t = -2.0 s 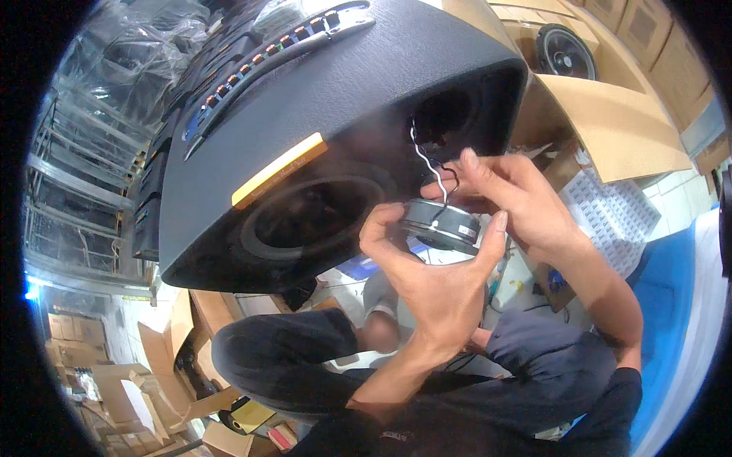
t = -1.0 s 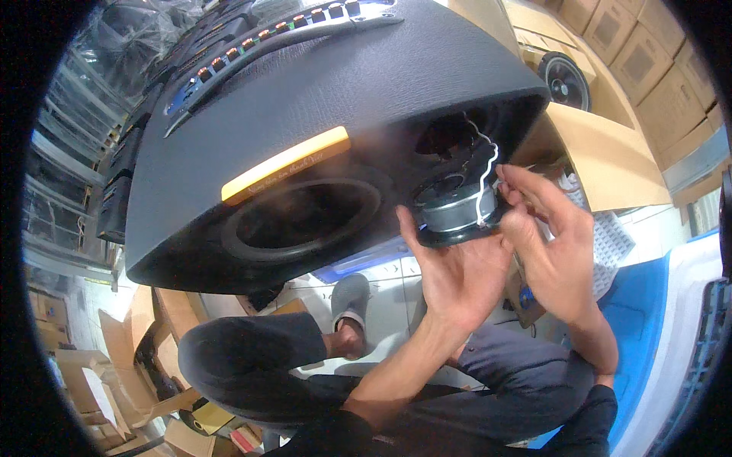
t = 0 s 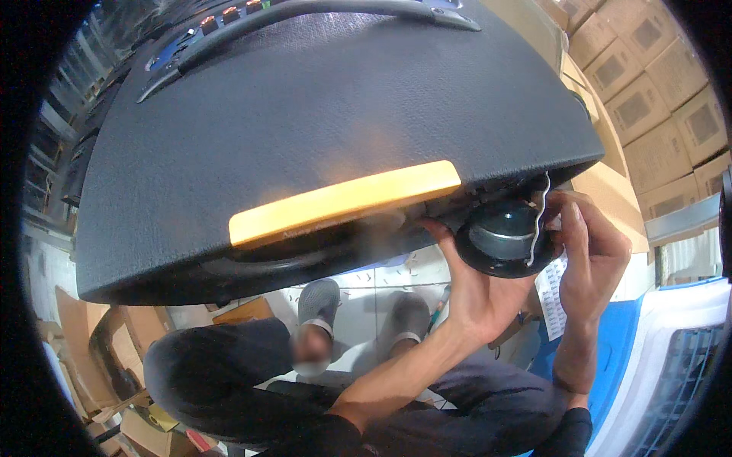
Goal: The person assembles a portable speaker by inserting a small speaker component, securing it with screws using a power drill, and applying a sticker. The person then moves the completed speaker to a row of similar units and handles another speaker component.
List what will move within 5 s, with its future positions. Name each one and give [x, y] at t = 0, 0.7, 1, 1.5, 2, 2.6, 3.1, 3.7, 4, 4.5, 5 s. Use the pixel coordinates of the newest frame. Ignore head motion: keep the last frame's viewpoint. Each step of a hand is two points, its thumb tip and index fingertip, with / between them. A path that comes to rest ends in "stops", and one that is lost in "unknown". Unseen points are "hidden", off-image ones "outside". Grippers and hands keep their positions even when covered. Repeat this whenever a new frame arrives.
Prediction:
small round black and silver tweeter: [504, 236] [521, 236] [535, 229] [519, 207] [510, 213] [500, 214] [499, 201] [498, 195] stops
left hand: [423, 224]/[510, 188] [461, 215]/[512, 205] [505, 220]/[506, 194] [415, 202]/[516, 165] [438, 215]/[515, 173] [434, 220]/[500, 169] [438, 204]/[512, 169] [442, 202]/[516, 167] [437, 196]/[517, 165] [436, 192]/[514, 169] [440, 186]/[514, 177]
right hand: [564, 207]/[549, 200] [529, 267]/[556, 199] [549, 260]/[568, 192] [539, 219]/[552, 178] [537, 211]/[565, 170] [533, 184]/[530, 171] [537, 185]/[538, 178] [524, 203]/[541, 171] [534, 194]/[545, 174] [533, 191]/[549, 172] [526, 211]/[546, 170]

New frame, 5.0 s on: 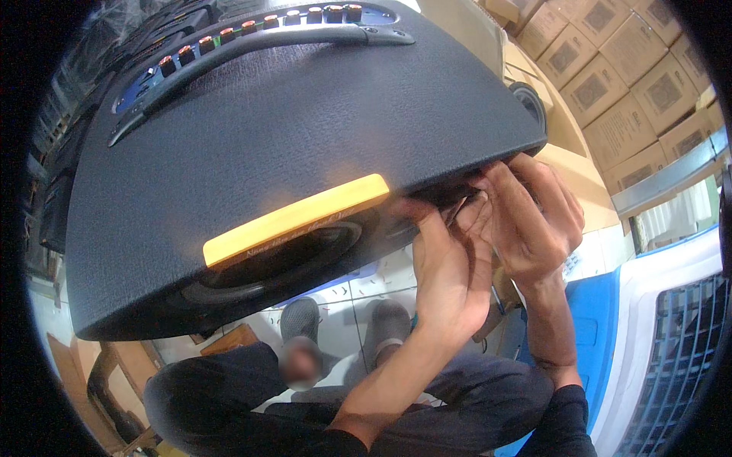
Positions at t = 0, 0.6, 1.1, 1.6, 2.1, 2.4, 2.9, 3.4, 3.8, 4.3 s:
small round black and silver tweeter: [446, 192] [451, 185] [446, 170] [439, 169] [437, 166] [421, 156] [437, 162] [441, 158] [455, 169] [450, 156]
left hand: [392, 195]/[465, 175] [431, 178]/[467, 188] [434, 171]/[434, 213] [415, 180]/[407, 216] [449, 167]/[420, 197] [429, 235]/[431, 229] [393, 173]/[406, 106] [392, 166]/[402, 105] [390, 167]/[407, 105] [385, 168]/[404, 112]
right hand: [479, 206]/[492, 165] [491, 169]/[503, 164] [454, 186]/[474, 172] [460, 175]/[528, 137] [448, 166]/[454, 154] [445, 166]/[455, 150] [452, 162]/[456, 153] [452, 166]/[459, 155] [462, 174]/[506, 135] [460, 145]/[492, 116]

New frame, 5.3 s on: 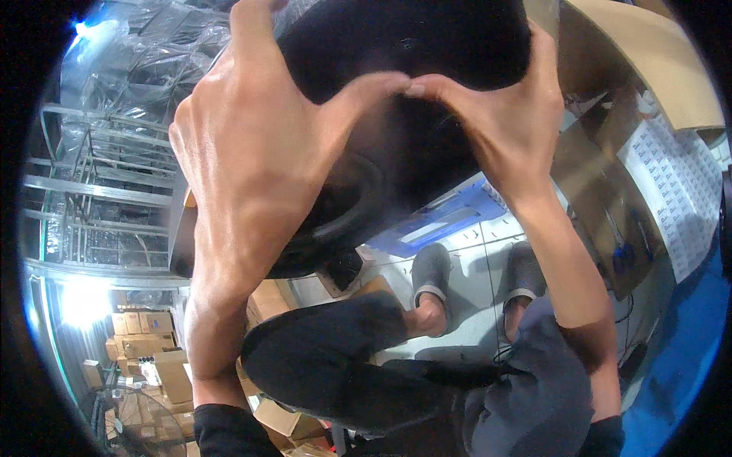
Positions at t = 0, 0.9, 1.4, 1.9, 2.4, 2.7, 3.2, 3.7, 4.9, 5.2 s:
left hand: [382, 84]/[284, 27] [410, 62]/outside [404, 59]/outside [371, 91]/outside [357, 86]/[300, 12] [358, 90]/[300, 16] [358, 93]/[299, 21] [356, 88]/[294, 17] [364, 89]/[282, 29] [350, 81]/[264, 31]
right hand: [415, 84]/[504, 14] [422, 96]/[522, 33] [419, 92]/[497, 26] [430, 87]/[498, 39] [425, 93]/[492, 40] [423, 93]/[493, 37] [417, 85]/[492, 37] [418, 62]/[498, 39] [560, 50]/[528, 46] [463, 80]/[508, 44]

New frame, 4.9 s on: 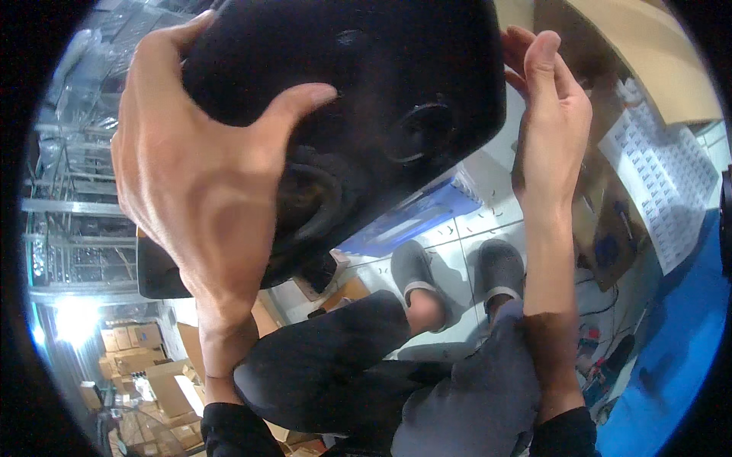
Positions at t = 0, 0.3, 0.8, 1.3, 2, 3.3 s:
left hand: [308, 87]/[214, 33] [295, 79]/[201, 37] [285, 84]/[194, 39] [304, 77]/[216, 18] [314, 75]/[229, 20] [316, 66]/[235, 19]
right hand: [533, 30]/[498, 29] [422, 68]/[475, 27] [365, 77]/[474, 24] [372, 78]/[464, 30] [380, 77]/[466, 34] [373, 77]/[461, 37]

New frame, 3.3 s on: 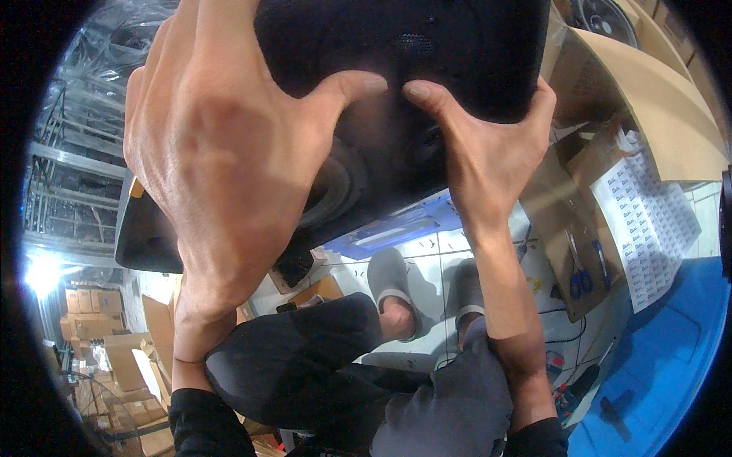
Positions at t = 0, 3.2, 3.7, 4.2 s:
right hand: [409, 90]/[496, 70] [346, 322]/[342, 320] [359, 312]/[360, 310] [354, 317]/[357, 316]

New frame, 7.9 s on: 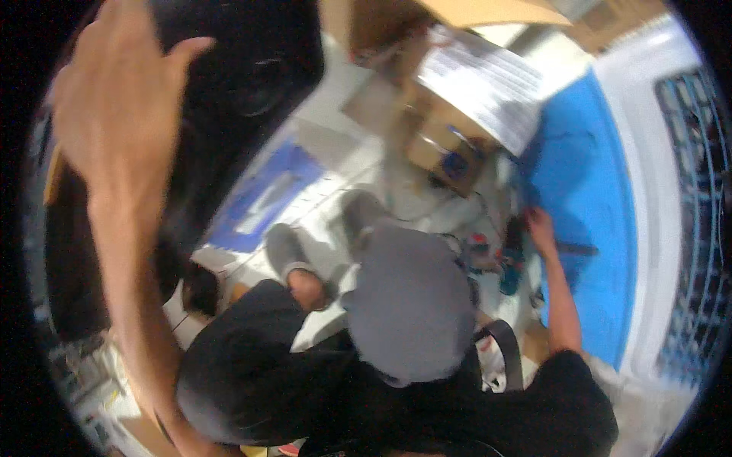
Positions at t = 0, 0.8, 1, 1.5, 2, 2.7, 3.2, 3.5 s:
small round black and silver tweeter: [265, 3] [228, 10] stops
teal cordless power drill: [510, 260] [508, 260] [501, 266] [508, 220] [443, 197] [435, 187] stops
small black screw: hidden hidden hidden [393, 66] [278, 47] [268, 38] stops
left hand: [185, 34]/outside [192, 46]/[153, 1] [188, 47]/[150, 1] [192, 46]/outside [192, 53]/outside [210, 41]/outside [178, 63]/[142, 18] [172, 68]/[136, 27]
right hand: [527, 216]/[526, 213] [479, 260]/[475, 246] [482, 271]/[478, 257] [465, 239]/[462, 219] [433, 224]/[430, 202] [420, 212]/[417, 188] stops

